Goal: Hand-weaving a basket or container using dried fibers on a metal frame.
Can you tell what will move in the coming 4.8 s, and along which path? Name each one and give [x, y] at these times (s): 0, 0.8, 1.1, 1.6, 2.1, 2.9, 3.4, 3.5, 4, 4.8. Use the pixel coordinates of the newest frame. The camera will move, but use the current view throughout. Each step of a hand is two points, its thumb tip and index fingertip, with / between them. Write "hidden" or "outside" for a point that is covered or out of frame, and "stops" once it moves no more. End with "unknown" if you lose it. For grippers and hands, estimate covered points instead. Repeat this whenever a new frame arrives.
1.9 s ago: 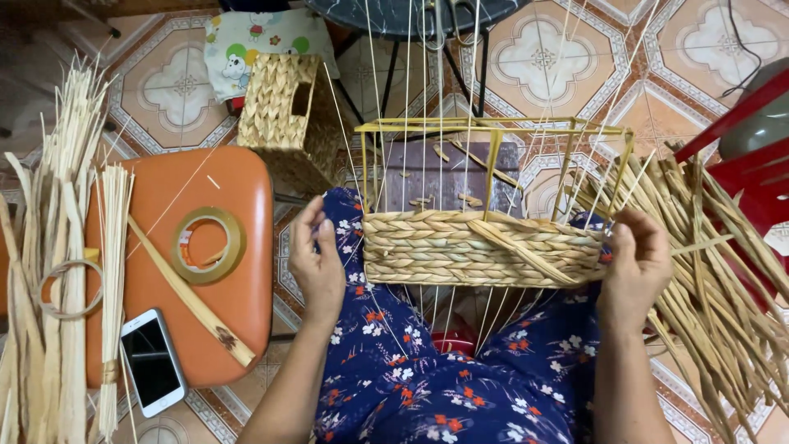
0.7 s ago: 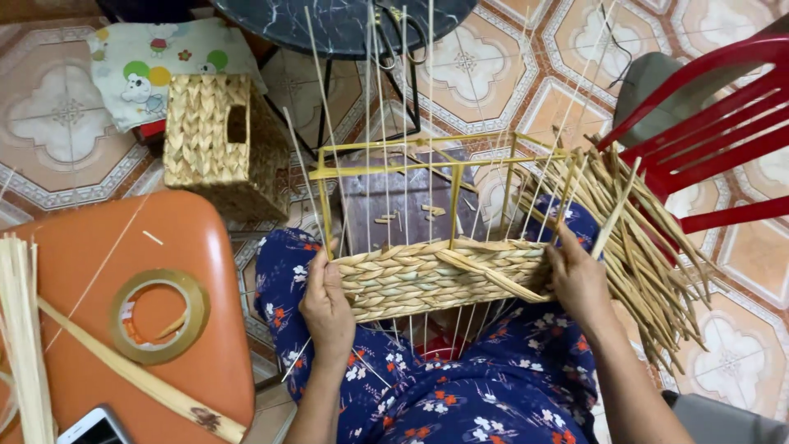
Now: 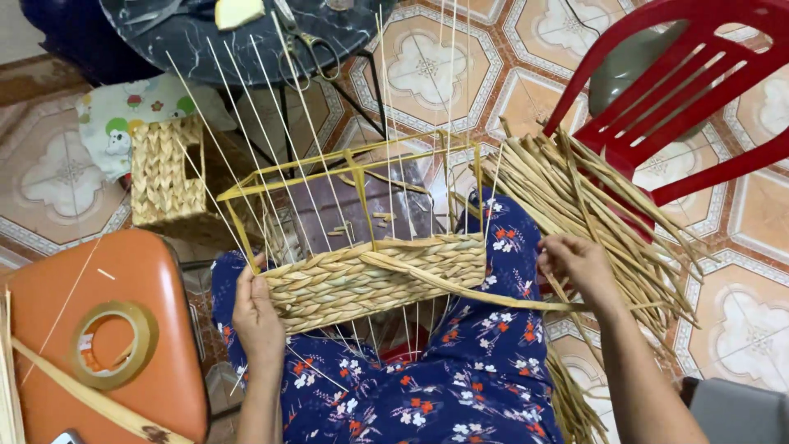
long dried fiber strand: hidden [631, 173] [478, 292] [463, 320] [461, 319] [464, 312] [519, 249] [508, 242] [500, 243] [497, 244]
left hand: [259, 277]/[259, 259] [247, 285]/[209, 267] [392, 319]/[382, 279] [387, 303]/[397, 295] [384, 304]/[392, 296] [394, 296]/[396, 285] [375, 274]/[371, 257] [377, 269]/[371, 257] [360, 235]/[366, 238] [361, 233]/[362, 252]
right hand: [549, 243]/[540, 245] [659, 212]/[660, 203] [518, 304]/[504, 288] [540, 255]/[542, 214] [566, 220]/[568, 192] [491, 239]/[488, 214] [429, 244]/[421, 225] [418, 244]/[414, 231] [384, 248]/[389, 235] [377, 236]/[380, 230]

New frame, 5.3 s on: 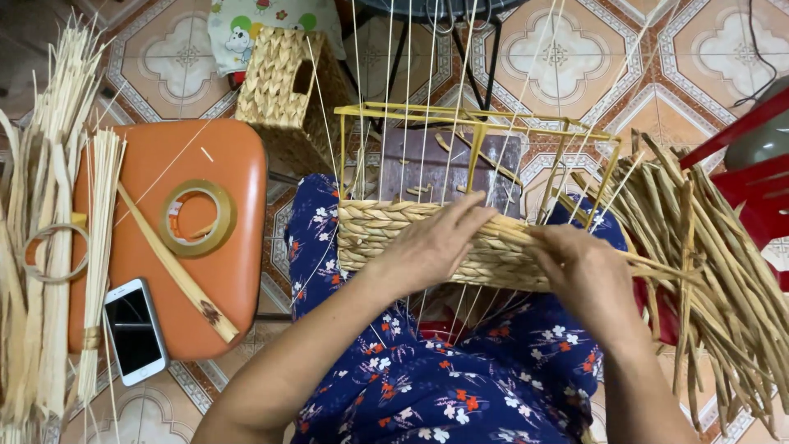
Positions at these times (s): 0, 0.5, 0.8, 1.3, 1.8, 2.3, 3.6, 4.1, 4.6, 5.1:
long dried fiber strand: [619, 257] [595, 187] [578, 177] [601, 235] [607, 239] [646, 234] [591, 265] [594, 266] [679, 214] [663, 139]
left hand: [466, 236]/[487, 204] [472, 221]/[480, 213] [483, 213]/[480, 205] [496, 216]/[502, 207] [492, 200]/[490, 203] [502, 214]/[490, 215] [508, 201]/[513, 193] [519, 242]/[533, 223] [518, 214]/[513, 210] [525, 218]/[520, 216]
right hand: [527, 251]/[530, 237] [501, 203]/[499, 183] [555, 211]/[542, 211] [562, 237]/[569, 219] [496, 262]/[504, 246] [539, 226]/[542, 215] [560, 242]/[584, 244] [576, 273]/[572, 258] [574, 233]/[574, 222] [584, 207]/[573, 211]

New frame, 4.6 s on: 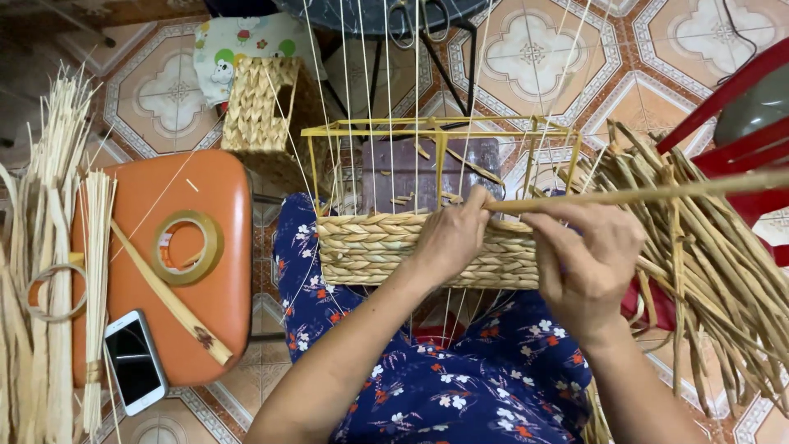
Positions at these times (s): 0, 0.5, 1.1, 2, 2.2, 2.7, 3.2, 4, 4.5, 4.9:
long dried fiber strand: [635, 195] [615, 122] [696, 255] [699, 255] [648, 251] [650, 321] [583, 277] [637, 260] [631, 251] [702, 191]
left hand: [487, 211]/[482, 207] [493, 214]/[490, 213] [509, 215]/[515, 213] [519, 229]/[517, 207] [516, 217]/[509, 214] [518, 210]/[513, 214] [522, 203]/[525, 212] [543, 239]/[536, 225] [538, 230]/[528, 231] [525, 220]/[521, 215]
right hand: [531, 225]/[528, 214] [551, 197]/[542, 202] [573, 239]/[577, 222] [584, 241]/[582, 234] [558, 230]/[553, 220] [550, 219]/[545, 211] [572, 237]/[580, 228] [588, 238]/[591, 225] [547, 231]/[552, 234] [583, 232]/[580, 225]

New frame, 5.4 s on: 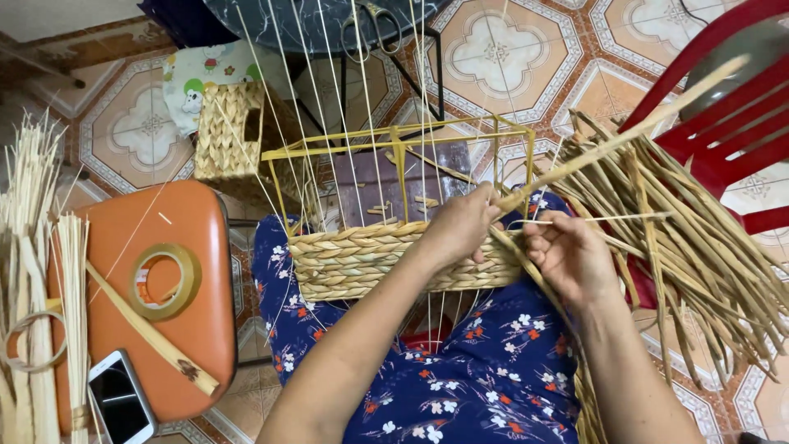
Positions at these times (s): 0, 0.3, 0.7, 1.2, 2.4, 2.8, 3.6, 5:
partly woven basket on metal frame: [404, 244] [406, 240] [408, 241] [404, 240] [400, 235] [403, 236] [407, 235] [431, 234]
long dried fiber strand: [623, 138] [624, 187] [582, 231] [592, 256] [547, 250] [545, 241] [565, 251] [541, 256]
left hand: [503, 210]/[501, 207] [511, 218]/[517, 214] [504, 202]/[504, 197] [521, 229]/[517, 211] [515, 213]/[514, 213] [508, 205]/[505, 205] [517, 225]/[518, 205] [238, 316]/[242, 296]
right hand: [560, 207]/[547, 202] [554, 221]/[553, 190] [544, 229]/[559, 225] [585, 237]/[586, 227] [519, 207]/[516, 194] [564, 200]/[571, 186] [635, 153]/[634, 154] [567, 206]/[563, 197]

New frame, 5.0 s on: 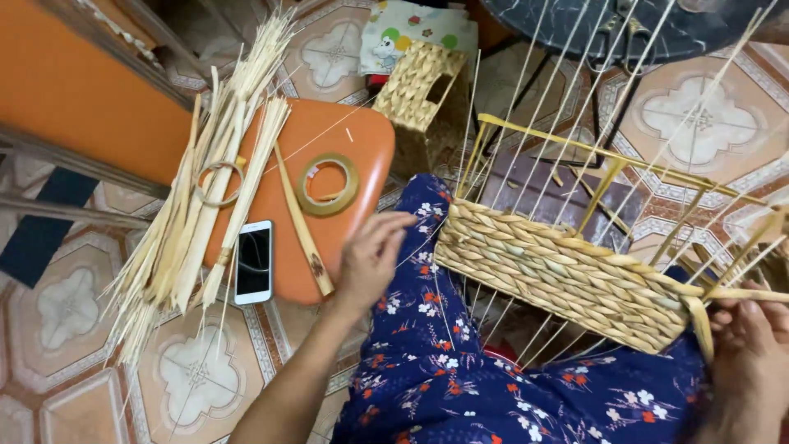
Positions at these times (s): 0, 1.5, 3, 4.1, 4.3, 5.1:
tied bundle of thin pale strips: [249, 191] [523, 255] [285, 185] stops
single thin pale strip: hidden hidden [769, 349] [594, 421] [609, 423] [613, 278]
left hand: [399, 232]/[409, 218] [470, 280]/[469, 279] [427, 270]/[438, 244] [624, 330]/[627, 324] [625, 324]/[621, 327] [572, 208]/[588, 220]
right hand: [745, 304]/[744, 293] [765, 319]/[757, 299] outside [627, 300]/[619, 294] [620, 294]/[615, 291] [674, 322]/[670, 315]

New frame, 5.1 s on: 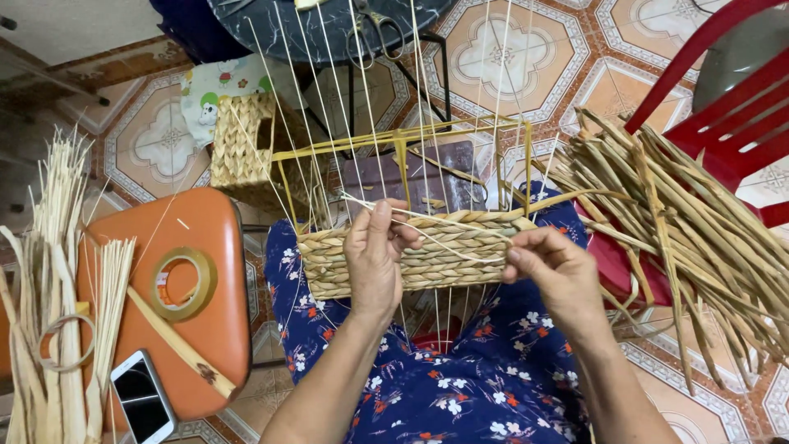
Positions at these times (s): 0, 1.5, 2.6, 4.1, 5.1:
single thin pale strip: [450, 244] [628, 217] [551, 201] [533, 198] hidden
left hand: [381, 207]/[404, 208] [479, 222]/[488, 212] [539, 204]/[565, 177] [525, 191]/[528, 190] [515, 192]/[506, 191]
right hand: [515, 252]/[511, 247] [752, 210]/[762, 216] [543, 202]/[538, 199] [534, 213]/[531, 206] [521, 221]/[519, 196]

